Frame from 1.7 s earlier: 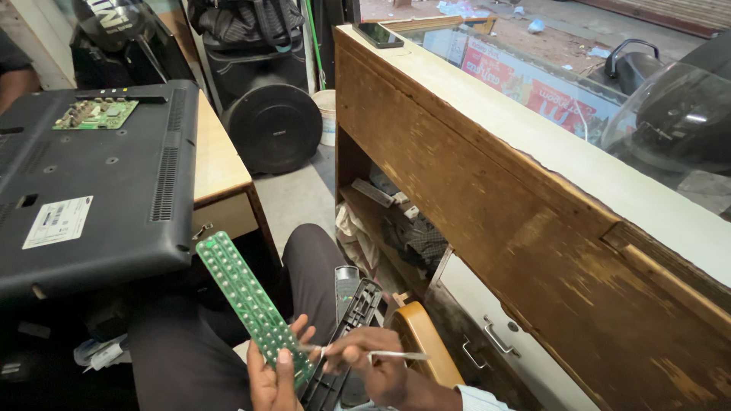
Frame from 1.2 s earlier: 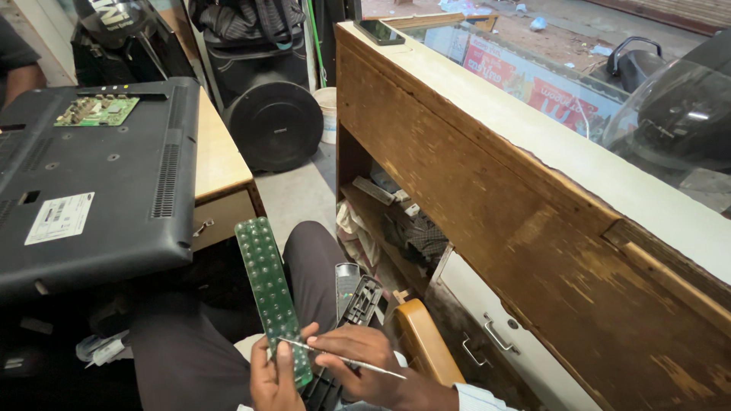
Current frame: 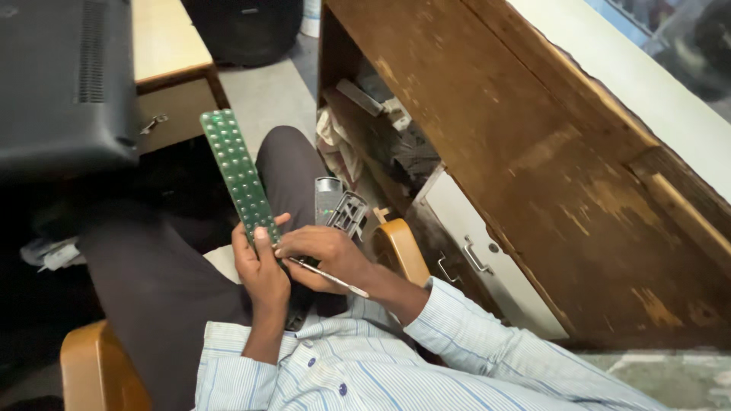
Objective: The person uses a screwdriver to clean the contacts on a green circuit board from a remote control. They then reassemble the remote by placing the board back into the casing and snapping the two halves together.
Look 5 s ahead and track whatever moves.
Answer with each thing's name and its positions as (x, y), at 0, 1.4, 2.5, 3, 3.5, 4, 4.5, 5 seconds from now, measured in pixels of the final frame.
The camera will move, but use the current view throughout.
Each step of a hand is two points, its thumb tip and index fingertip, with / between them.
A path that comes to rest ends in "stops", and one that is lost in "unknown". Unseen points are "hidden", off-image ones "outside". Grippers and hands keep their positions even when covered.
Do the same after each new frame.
green circuit board: (241, 183) (225, 193) (150, 214) (150, 199) (166, 202) (195, 218) (191, 216) (156, 206)
thin metal screwdriver tool: (323, 274) (321, 276) (315, 311) (312, 305) (312, 283) (308, 286) (309, 289) (307, 278)
left hand: (261, 227)/(262, 216) (216, 248)/(251, 219) (158, 273)/(203, 227) (162, 277)/(201, 217) (161, 275)/(197, 211) (162, 274)/(204, 213) (157, 279)/(189, 211) (151, 273)/(187, 209)
right hand: (289, 259)/(282, 247) (281, 262)/(275, 255) (267, 280)/(263, 271) (269, 282)/(266, 270) (270, 265)/(266, 256) (263, 267)/(259, 261) (272, 273)/(266, 261) (263, 264)/(257, 255)

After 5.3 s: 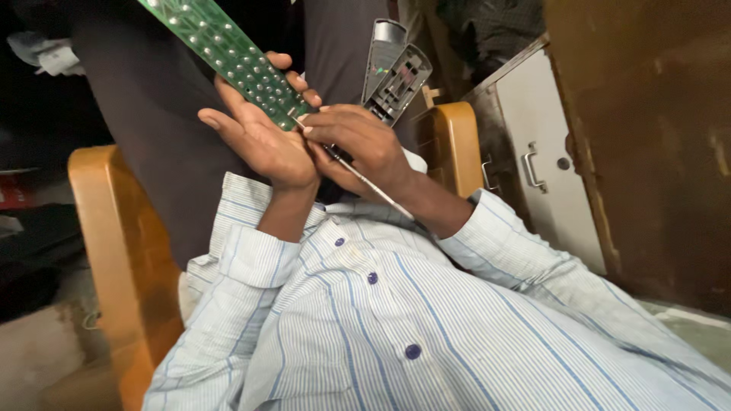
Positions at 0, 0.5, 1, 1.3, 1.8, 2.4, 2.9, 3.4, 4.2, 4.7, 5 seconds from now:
green circuit board: (226, 48) (246, 80) (252, 73) (258, 78) (248, 79) (237, 64) (227, 51) (232, 49) (245, 44) (255, 40) (262, 29)
thin metal screwdriver tool: (355, 171) (360, 182) (374, 170) (374, 176) (365, 173) (364, 174) (367, 168) (362, 181) (366, 181) (360, 183) (373, 198)
left hand: (196, 118)/(243, 56) (200, 132)/(245, 65) (208, 130)/(256, 61) (213, 133)/(263, 66) (199, 134)/(247, 65) (204, 130)/(249, 59) (182, 132)/(243, 47) (186, 142)/(259, 54) (197, 146)/(273, 52) (209, 136)/(283, 60) (222, 140)/(295, 69)
right hand: (310, 150)/(311, 132) (319, 160)/(318, 146) (329, 142)/(329, 128) (331, 148)/(333, 135) (320, 150)/(321, 136) (323, 146)/(322, 135) (320, 147)/(322, 134) (313, 160)/(318, 149) (321, 148)/(324, 138) (314, 157)/(319, 148) (315, 156)/(316, 142)

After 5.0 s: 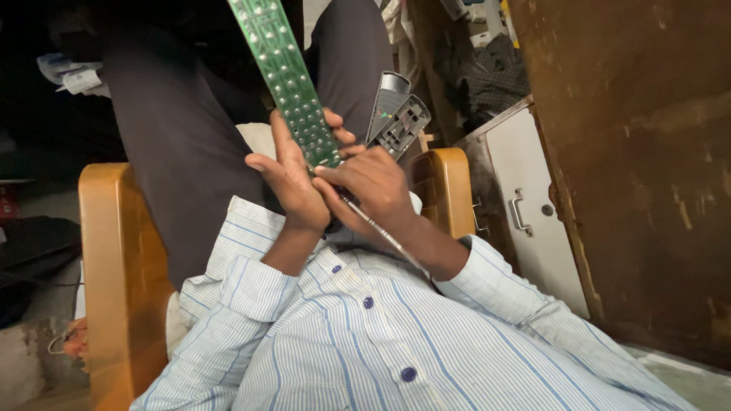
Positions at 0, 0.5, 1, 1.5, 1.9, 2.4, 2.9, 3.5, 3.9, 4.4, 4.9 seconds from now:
green circuit board: (281, 66) (281, 72) (318, 82) (311, 84) (379, 153) (375, 158) (374, 159) (375, 161) (387, 131) (330, 111) (208, 93)
thin metal screwdriver tool: (373, 226) (483, 134) (445, 127) (532, 124) (575, 136) (525, 134) (528, 128) (522, 135) (520, 141) (503, 129) (469, 125)
black remote back casing: (400, 129) (400, 129) (367, 166) (429, 112) (479, 74) (417, 65) (422, 64) (407, 50) (366, 48) (390, 45) (340, 129)
left hand: (238, 165)/(307, 103) (299, 121)/(308, 116) (312, 125)/(326, 126) (297, 133)/(317, 134) (361, 175)/(354, 181) (354, 163)/(344, 179) (322, 206)/(310, 176) (359, 161)/(336, 146) (380, 174)/(354, 149) (333, 133)/(332, 136) (252, 141)/(254, 149)
right hand: (320, 183)/(323, 170) (473, 85)/(465, 61) (417, 104)/(414, 99) (522, 75)/(517, 67) (585, 84)/(588, 75) (518, 84)/(515, 74) (520, 85)/(519, 77) (509, 87)/(508, 70) (464, 106)/(458, 79) (455, 112)/(446, 82) (420, 125)/(417, 110)

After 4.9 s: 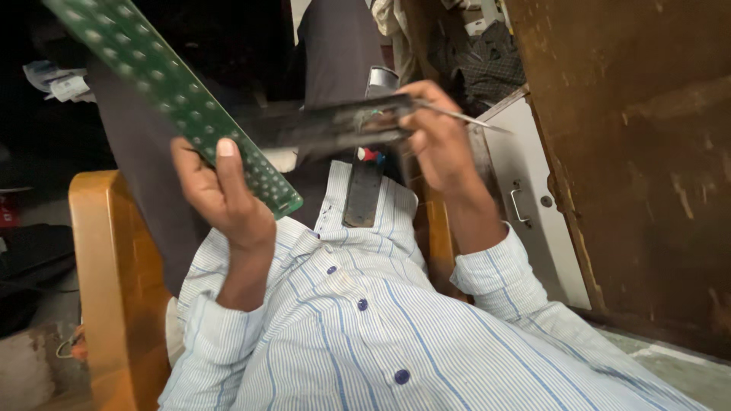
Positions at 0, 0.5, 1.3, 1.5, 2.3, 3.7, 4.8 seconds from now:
green circuit board: (177, 97) (302, 163) (301, 214) (289, 213) (227, 269) stops
thin metal screwdriver tool: (451, 114) (372, 165) (450, 122) (493, 101) (424, 118) (440, 143) (355, 149)
black remote back casing: (320, 126) (282, 234) (282, 204) (282, 195) (213, 289) stops
gray remote front casing: (370, 154) (370, 154) (381, 146) (405, 113) (303, 194) (317, 179) (184, 198)
rubber remote keypad: (370, 158) (370, 158) (378, 156) (397, 127) (311, 193) (321, 190) (217, 189)
left hand: (226, 143)/(230, 152) (284, 176)/(287, 179) (301, 200)/(280, 168) (303, 202)/(281, 167) (316, 179)/(344, 140) (316, 175)/(340, 142) (245, 158)/(263, 98)
right hand: (402, 117)/(398, 102) (339, 141)/(332, 123) (407, 108)/(424, 97) (446, 81)/(466, 66) (386, 99)/(389, 93) (428, 115)/(435, 83) (371, 151)/(352, 150)

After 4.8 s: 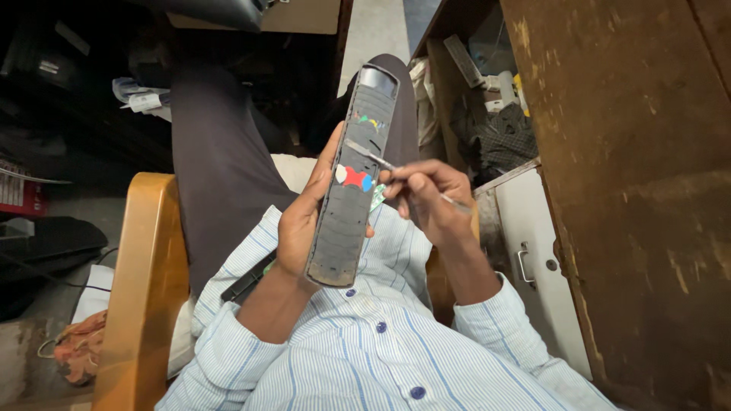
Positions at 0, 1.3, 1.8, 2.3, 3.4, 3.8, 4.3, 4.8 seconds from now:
thin metal screwdriver tool: (405, 177) (419, 192) (427, 204) (420, 200) (419, 201) (423, 196) (421, 192) (417, 170)
gray remote front casing: (353, 177) (373, 169) (357, 150) (359, 163) (352, 154) (357, 147) (356, 153) (343, 137)
rubber remote keypad: (353, 179) (380, 178) (357, 166) (358, 179) (355, 167) (371, 185) (364, 178) (346, 158)
left hand: (321, 166)/(341, 120) (383, 241)/(358, 140) (411, 228)/(362, 140) (401, 217)/(356, 139) (365, 191)/(339, 138) (369, 183)/(355, 159) (363, 183)/(335, 149) (334, 164)/(311, 135)
right hand: (420, 182)/(402, 178) (387, 211)/(390, 194) (399, 202)/(387, 190) (390, 196)/(385, 186) (385, 194)/(379, 185) (395, 185)/(385, 177) (396, 182)/(384, 171) (423, 165)/(390, 170)

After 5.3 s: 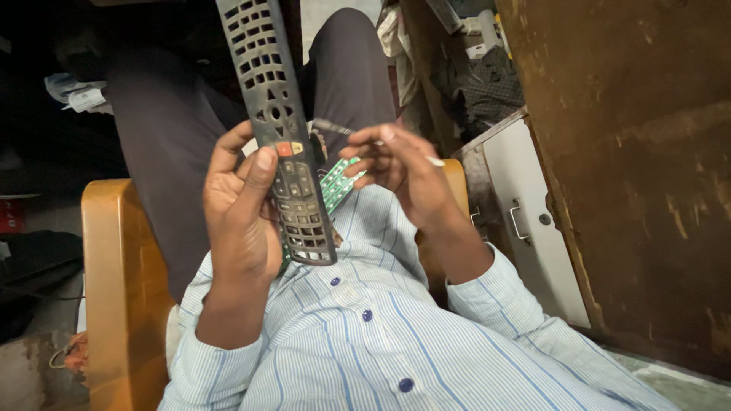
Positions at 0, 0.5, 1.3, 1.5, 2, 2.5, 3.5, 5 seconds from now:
thin metal screwdriver tool: (377, 142) (402, 120) (444, 137) (449, 141) (387, 101) (353, 114) (415, 166) (424, 190)
gray remote front casing: (279, 126) (362, 162) (347, 159) (357, 162) (371, 171) (359, 176) (350, 162) (364, 193)
rubber remote keypad: (295, 148) (394, 160) (386, 169) (395, 166) (388, 159) (376, 152) (347, 176) (364, 197)
left hand: (268, 155)/(258, 128) (335, 187)/(337, 157) (320, 191)/(332, 162) (327, 194)/(333, 164) (348, 192)/(335, 163) (344, 191)/(340, 170) (328, 172)/(341, 166) (365, 194)/(361, 190)
right hand: (391, 127)/(357, 136) (422, 131)/(400, 120) (434, 140)/(433, 128) (433, 138)/(432, 127) (428, 134)/(416, 118) (427, 138)/(391, 123) (377, 175)/(395, 152) (384, 189)/(400, 179)

